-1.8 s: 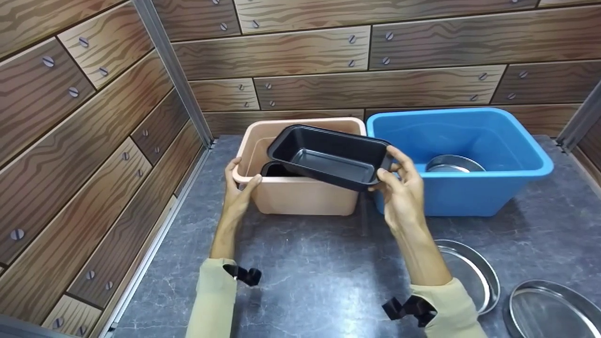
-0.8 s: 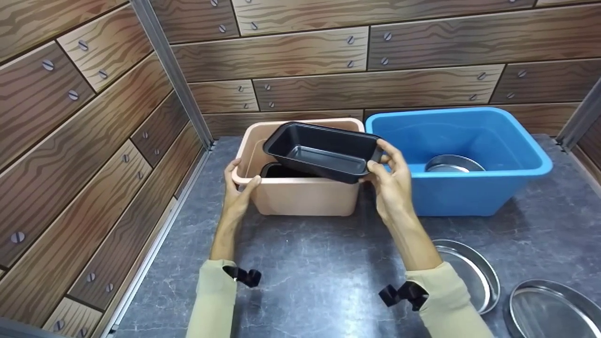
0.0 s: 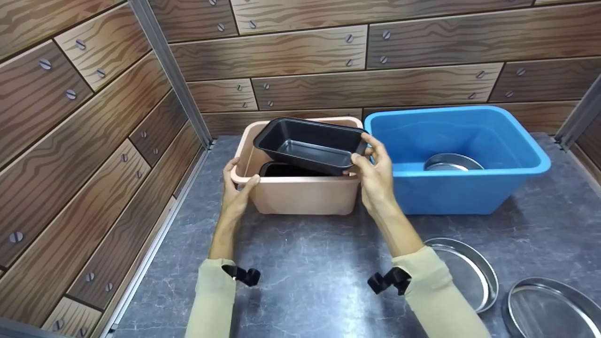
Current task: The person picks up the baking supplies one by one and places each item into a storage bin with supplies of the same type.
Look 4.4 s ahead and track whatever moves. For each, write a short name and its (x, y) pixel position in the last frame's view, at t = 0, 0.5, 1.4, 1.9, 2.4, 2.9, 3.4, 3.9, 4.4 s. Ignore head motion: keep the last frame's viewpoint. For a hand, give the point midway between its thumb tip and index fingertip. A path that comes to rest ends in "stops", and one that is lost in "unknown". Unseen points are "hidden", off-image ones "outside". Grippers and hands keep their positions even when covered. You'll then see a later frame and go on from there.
black loaf pan: (311, 147) (313, 158) (302, 169) stops
right hand: (365, 152) (360, 155) (358, 153) (361, 152) (388, 151) (431, 147) (486, 142) (537, 145) (548, 152)

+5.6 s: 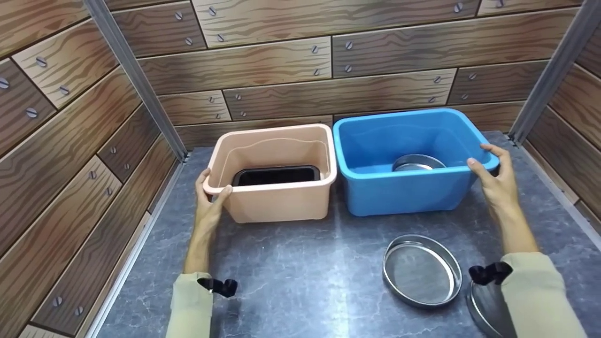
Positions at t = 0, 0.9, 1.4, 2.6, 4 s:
left hand: (231, 183) (242, 219) (304, 227) (406, 273) (402, 286)

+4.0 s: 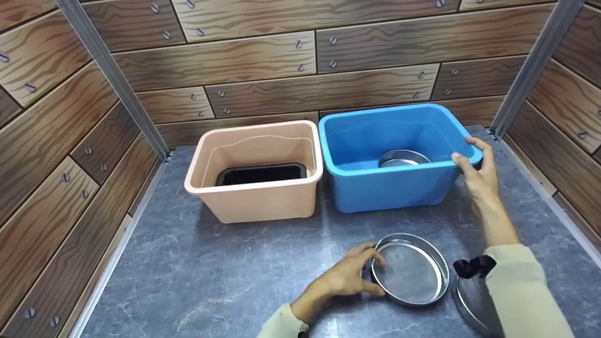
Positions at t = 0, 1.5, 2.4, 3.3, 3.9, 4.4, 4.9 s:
round steel sieve: (409, 269) (406, 263) (396, 248) (395, 226) (389, 196) (381, 177) (376, 164)
left hand: (390, 281) (387, 269) (374, 256) (370, 237) (367, 216) (363, 200) (365, 186)

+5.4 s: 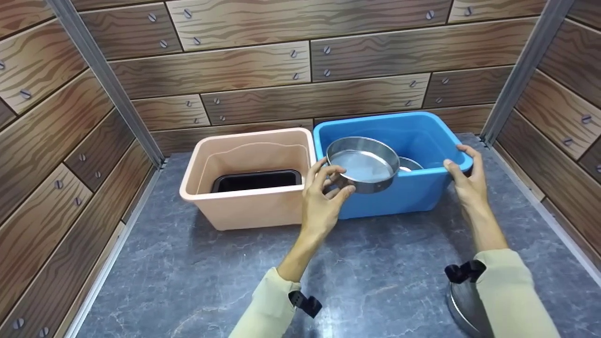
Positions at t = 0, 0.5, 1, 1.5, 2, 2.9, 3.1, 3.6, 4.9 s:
round steel sieve: (362, 164) (362, 160) (363, 157) (361, 157) (359, 159) (358, 161) (357, 161) (345, 171) (345, 171)
left hand: (358, 184) (358, 177) (360, 172) (359, 168) (355, 165) (355, 164) (356, 164) (356, 167) (397, 203)

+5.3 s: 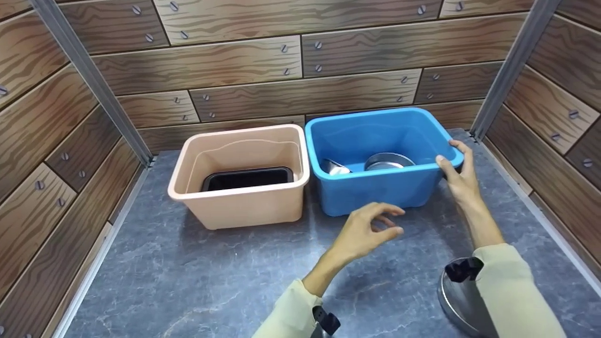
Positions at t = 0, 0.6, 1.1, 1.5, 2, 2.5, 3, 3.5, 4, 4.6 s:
round steel sieve: (470, 300) (470, 300) (470, 300) (470, 300) (470, 300) (470, 300) (492, 298) (493, 304) (492, 296) (478, 279)
left hand: (408, 225) (421, 241) (434, 253) (450, 272) (457, 286) (452, 299) (450, 303) (447, 302) (446, 292) (436, 281)

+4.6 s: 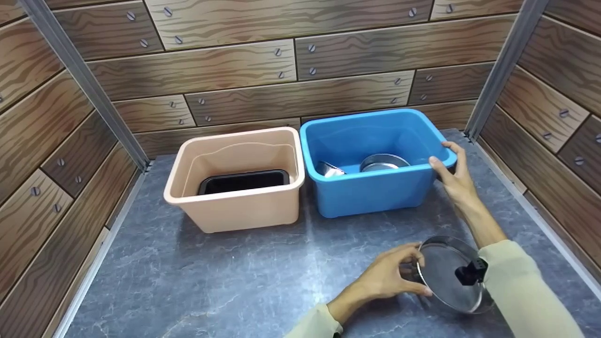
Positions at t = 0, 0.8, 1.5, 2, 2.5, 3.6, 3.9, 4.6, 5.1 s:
round steel sieve: (451, 275) (430, 250) (411, 237) (404, 226) (407, 216) (373, 159) (368, 154) (367, 145) (362, 146)
left hand: (431, 281) (411, 261) (392, 249) (385, 240) (384, 231) (355, 180) (353, 172) (356, 159) (355, 160)

